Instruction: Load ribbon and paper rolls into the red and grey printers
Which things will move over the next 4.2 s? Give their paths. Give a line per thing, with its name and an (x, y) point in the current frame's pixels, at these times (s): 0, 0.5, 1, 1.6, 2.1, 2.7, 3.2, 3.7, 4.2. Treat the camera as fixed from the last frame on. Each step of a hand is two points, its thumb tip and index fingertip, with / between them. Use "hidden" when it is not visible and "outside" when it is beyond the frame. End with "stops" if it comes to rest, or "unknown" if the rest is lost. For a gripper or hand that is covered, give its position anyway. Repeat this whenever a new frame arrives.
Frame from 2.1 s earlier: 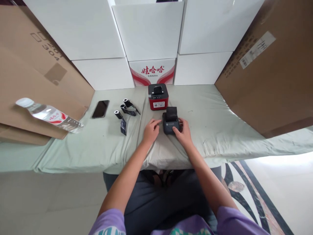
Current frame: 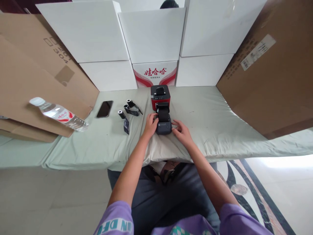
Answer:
thin roll with dark ribbon tail: hidden (162, 120) (162, 119) (165, 115) (140, 81) (135, 99) stops
left hand: (157, 118)/(159, 115) (156, 121)/(158, 125) (153, 120)/(157, 123) (153, 120)/(157, 121) (162, 122)/(161, 118) stops
right hand: (173, 129)/(172, 121) (166, 117)/(163, 117) (164, 120)/(164, 118) (169, 116)/(168, 115) (140, 82)/(140, 77) (135, 101)/(132, 96) (177, 101)/(177, 98) (168, 109)/(169, 109) (169, 111)/(169, 112)

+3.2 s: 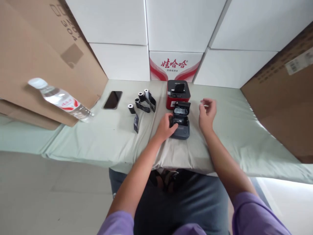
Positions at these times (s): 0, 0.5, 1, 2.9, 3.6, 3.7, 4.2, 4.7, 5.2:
left hand: (176, 124)/(174, 117) (175, 124)/(173, 117) (177, 125)/(175, 117) (167, 183)/(167, 175) (159, 153)/(160, 143) (160, 154)/(161, 142) (175, 130)/(172, 115) (176, 133)/(175, 116) (124, 106)/(123, 102)
right hand: (200, 103)/(200, 99) (186, 111)/(185, 109) (185, 113)/(184, 113) (183, 111)/(182, 112) (183, 112)/(184, 114) (183, 112)/(185, 114) (186, 115)/(183, 112) (186, 117)/(182, 114) (186, 111)/(182, 112)

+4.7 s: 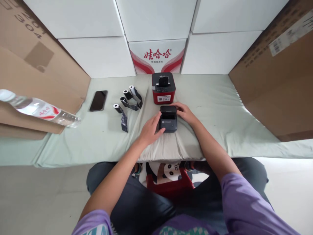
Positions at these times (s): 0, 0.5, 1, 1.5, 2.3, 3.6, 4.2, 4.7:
black ribbon roll with white core: (118, 109) (118, 109) (119, 102) (143, 103) (169, 113) hidden hidden hidden
left hand: (164, 128)/(162, 112) (109, 107)/(107, 103) (120, 98)/(119, 97) (144, 108)/(138, 105) (163, 114)/(167, 111) (154, 119)/(160, 111) (156, 120)/(165, 115) (157, 120)/(165, 112)
right hand: (173, 111)/(169, 108) (173, 105)/(170, 106) (173, 106)/(170, 107) (173, 104)/(171, 107) (173, 104)/(170, 107) (176, 110)/(170, 105) (170, 112)/(167, 106) (172, 110)/(171, 106)

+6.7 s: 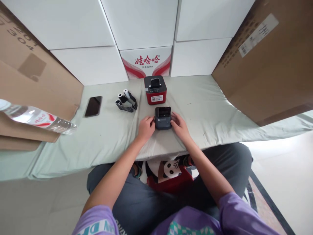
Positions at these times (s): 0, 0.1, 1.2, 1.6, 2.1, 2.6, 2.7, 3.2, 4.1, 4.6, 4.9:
small grey printer: (163, 119) (163, 119) (163, 119) (163, 120) (163, 119) (163, 119) (163, 119) (163, 119) (164, 119) (162, 117) (171, 104)
left hand: (152, 122)/(156, 116) (153, 119)/(154, 111) (155, 119)/(155, 112) (154, 124)/(155, 114) (152, 128)/(155, 113) (153, 129)/(156, 115) (152, 128)/(156, 115) (156, 114)/(156, 108) (159, 114)/(157, 109) (154, 120)/(156, 114) (155, 120)/(155, 114)
right hand: (170, 120)/(170, 112) (169, 116)/(168, 110) (167, 111)/(168, 109) (168, 110)/(169, 109) (169, 110)/(169, 108) (169, 110)/(169, 108) (169, 110)/(169, 109) (167, 111)/(167, 107) (169, 113)/(168, 109) (156, 124)/(172, 109) unknown

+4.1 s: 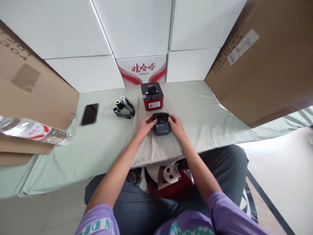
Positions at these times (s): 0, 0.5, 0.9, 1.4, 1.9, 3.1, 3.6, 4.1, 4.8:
small grey printer: (161, 125) (160, 122) (168, 109) (176, 95) stops
red printer with black lid: (153, 96) (153, 96) (153, 96) (153, 96) (152, 96) (159, 116) stops
left hand: (157, 120)/(154, 115) (152, 126)/(154, 120) (153, 126)/(153, 120) (153, 127)/(154, 122) (145, 97)/(146, 95) (149, 119)/(148, 108) (149, 119)/(146, 108) (145, 116)/(147, 112) (158, 114)/(158, 112)
right hand: (167, 118)/(165, 115) (154, 130)/(169, 115) unknown

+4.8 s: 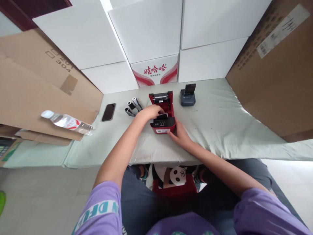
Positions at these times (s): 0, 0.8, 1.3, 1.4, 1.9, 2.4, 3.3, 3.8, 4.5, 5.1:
black ribbon roll with white core: (131, 106) (131, 106) (131, 106) (131, 106) (129, 103) (136, 104) (162, 116) (161, 115) (164, 119) hidden
white paper roll with dark tail: (163, 116) (133, 109) (121, 120) (124, 121) stops
left hand: (163, 116)/(164, 113) (135, 108)/(134, 104) (125, 115)/(121, 114) (125, 109)/(121, 105) (130, 105)/(129, 101) (137, 100)/(141, 97) (156, 115)/(164, 110) (162, 117)/(162, 117) (157, 124)/(158, 122) (157, 112)/(159, 112)

